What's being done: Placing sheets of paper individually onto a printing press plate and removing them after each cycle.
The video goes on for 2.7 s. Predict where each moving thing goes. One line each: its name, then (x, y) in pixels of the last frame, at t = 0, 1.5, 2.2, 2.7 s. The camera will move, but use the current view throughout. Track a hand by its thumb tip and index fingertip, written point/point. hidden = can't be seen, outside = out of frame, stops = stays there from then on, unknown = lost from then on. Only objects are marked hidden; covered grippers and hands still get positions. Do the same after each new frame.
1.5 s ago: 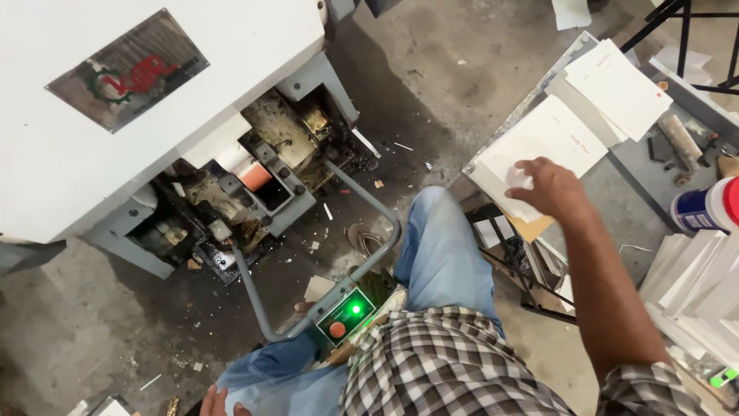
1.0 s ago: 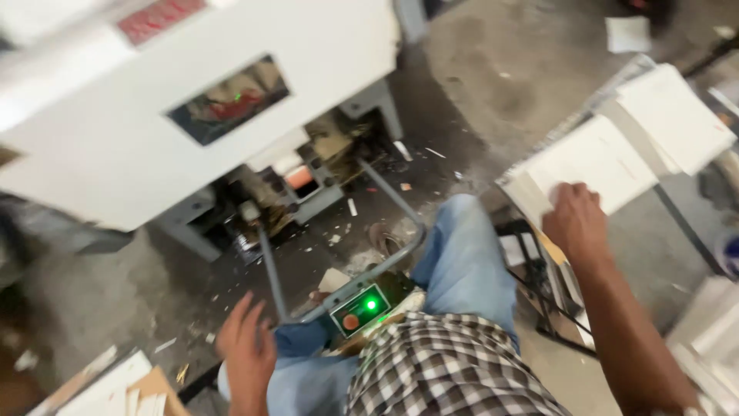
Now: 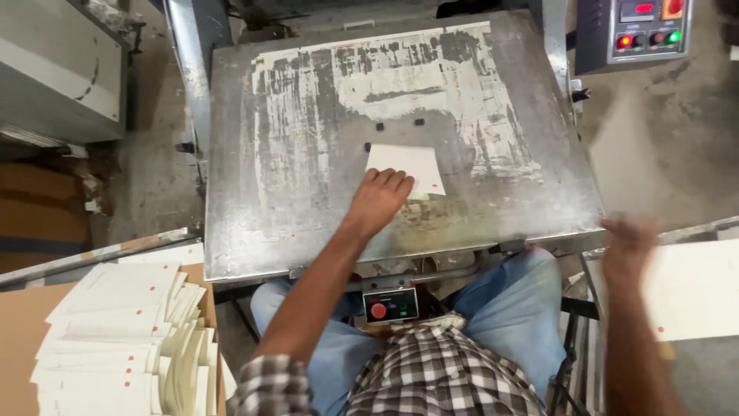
white printed paper sheet: (406, 169) (98, 409) (115, 314) hidden
white printed paper sheet: (625, 162) (403, 166) (403, 92) hidden
left hand: (393, 193)/(403, 180) (163, 415)/(136, 412) (251, 330)/(239, 314) (263, 297)/(258, 287)
right hand: (620, 224)/(619, 219) (409, 205)/(416, 176) (404, 116)/(416, 88) (584, 270)/(620, 251)

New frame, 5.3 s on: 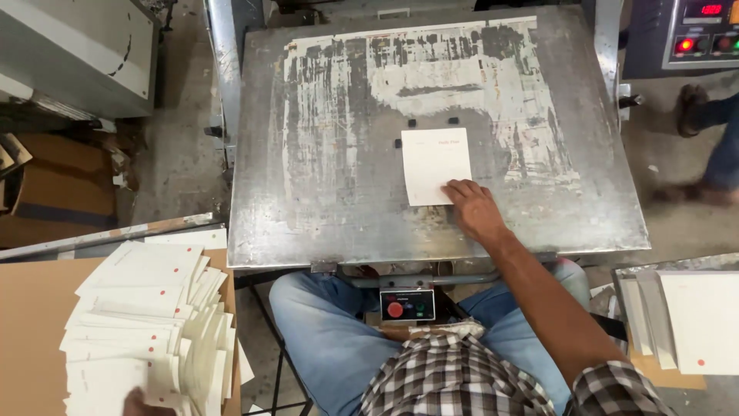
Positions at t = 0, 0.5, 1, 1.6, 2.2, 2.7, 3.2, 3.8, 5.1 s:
white printed paper sheet: hidden (115, 394) outside stops
white printed paper sheet: (436, 166) (440, 167) (437, 161) (451, 197) (444, 229) (497, 196) (594, 80) (443, 183) (438, 178)
right hand: (460, 206)/(447, 188) (461, 205)/(448, 188) (467, 193)/(452, 176) (486, 248)/(472, 227) (473, 272)/(465, 245) (509, 243)/(511, 221) (593, 147)/(595, 127) (457, 217)/(447, 198) (425, 213)/(440, 177)

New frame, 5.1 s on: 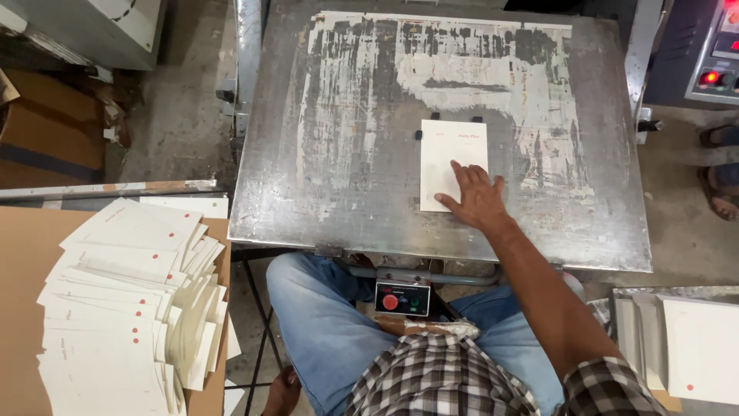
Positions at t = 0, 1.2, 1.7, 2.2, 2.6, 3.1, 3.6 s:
white printed paper sheet: (706, 350) (706, 350) outside (728, 355) (734, 355) outside outside
right hand: (437, 198)/(455, 165) (495, 152)/(507, 128) (645, 334)/(691, 321) (656, 357)/(685, 341) (648, 353)/(681, 340) (677, 366)/(693, 353) outside

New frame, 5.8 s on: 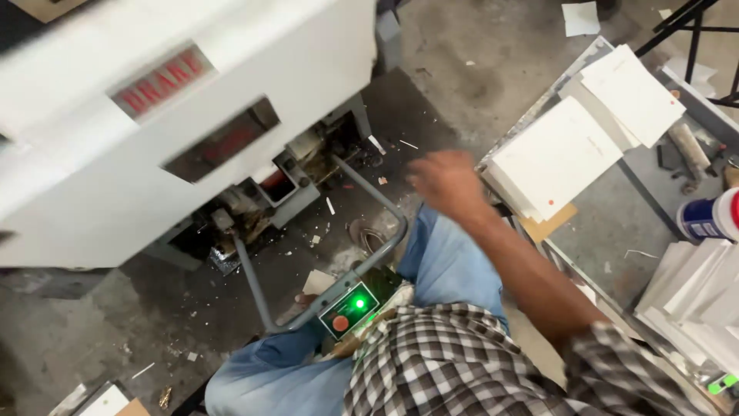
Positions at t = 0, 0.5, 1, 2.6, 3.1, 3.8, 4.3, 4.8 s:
white printed paper sheet: hidden hidden hidden (276, 176) outside outside stops
white printed paper sheet: (557, 157) (559, 151) (565, 155) (530, 157) (457, 184) (326, 231) (320, 235) (322, 226)
right hand: (415, 182)/(415, 166) (523, 193)/(536, 167) (531, 196)/(540, 169) (544, 173)/(543, 164) unknown

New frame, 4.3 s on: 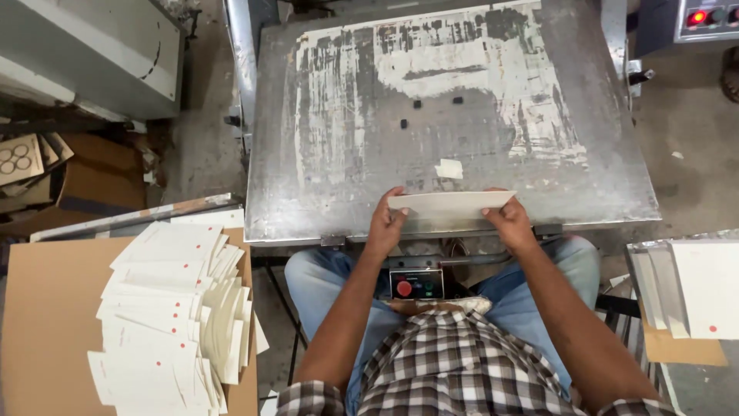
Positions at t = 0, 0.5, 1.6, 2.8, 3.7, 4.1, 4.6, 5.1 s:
white printed paper sheet: (450, 202) (455, 197) (460, 158) (429, 145) (416, 101) hidden hidden hidden
white printed paper sheet: (709, 289) (709, 289) (709, 289) (709, 289) (709, 289) (709, 289) (729, 276) (732, 283)
left hand: (406, 209)/(401, 189) (407, 216)/(402, 204) (423, 274)/(424, 261) (439, 304)/(429, 303) (418, 298)/(416, 296) (412, 281)/(415, 268) (402, 285)/(405, 271) (383, 276)/(385, 258)
right hand: (485, 209)/(487, 193) (487, 207)/(486, 201) (490, 198)/(474, 170) (432, 192)/(437, 159) (418, 122)/(431, 97) (523, 227)/(526, 219) (648, 286)/(699, 274) (669, 294)/(700, 273)

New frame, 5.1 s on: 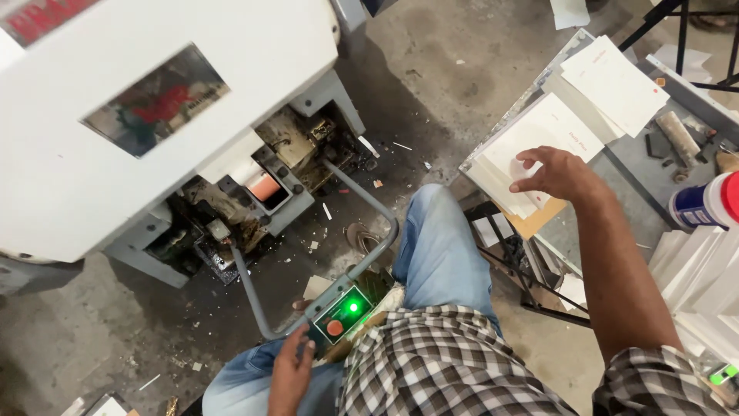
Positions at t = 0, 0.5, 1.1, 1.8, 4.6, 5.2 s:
white printed paper sheet: hidden (219, 155) (263, 198) outside hidden hidden
white printed paper sheet: (543, 148) (557, 138) (533, 92) (281, 197) hidden (241, 175)
white printed paper sheet: hidden hidden (514, 173) (514, 173) (544, 155) (550, 148)
left hand: (311, 344)/(303, 326) (290, 239)/(284, 232) (287, 232)/(285, 214) outside (232, 408)/(226, 395) (289, 223)/(273, 208)
right hand: (512, 190)/(520, 158) (520, 186)/(526, 163) (545, 124)/(538, 121) (319, 220)/(295, 213) (518, 197)/(526, 164) (546, 177)/(538, 172)

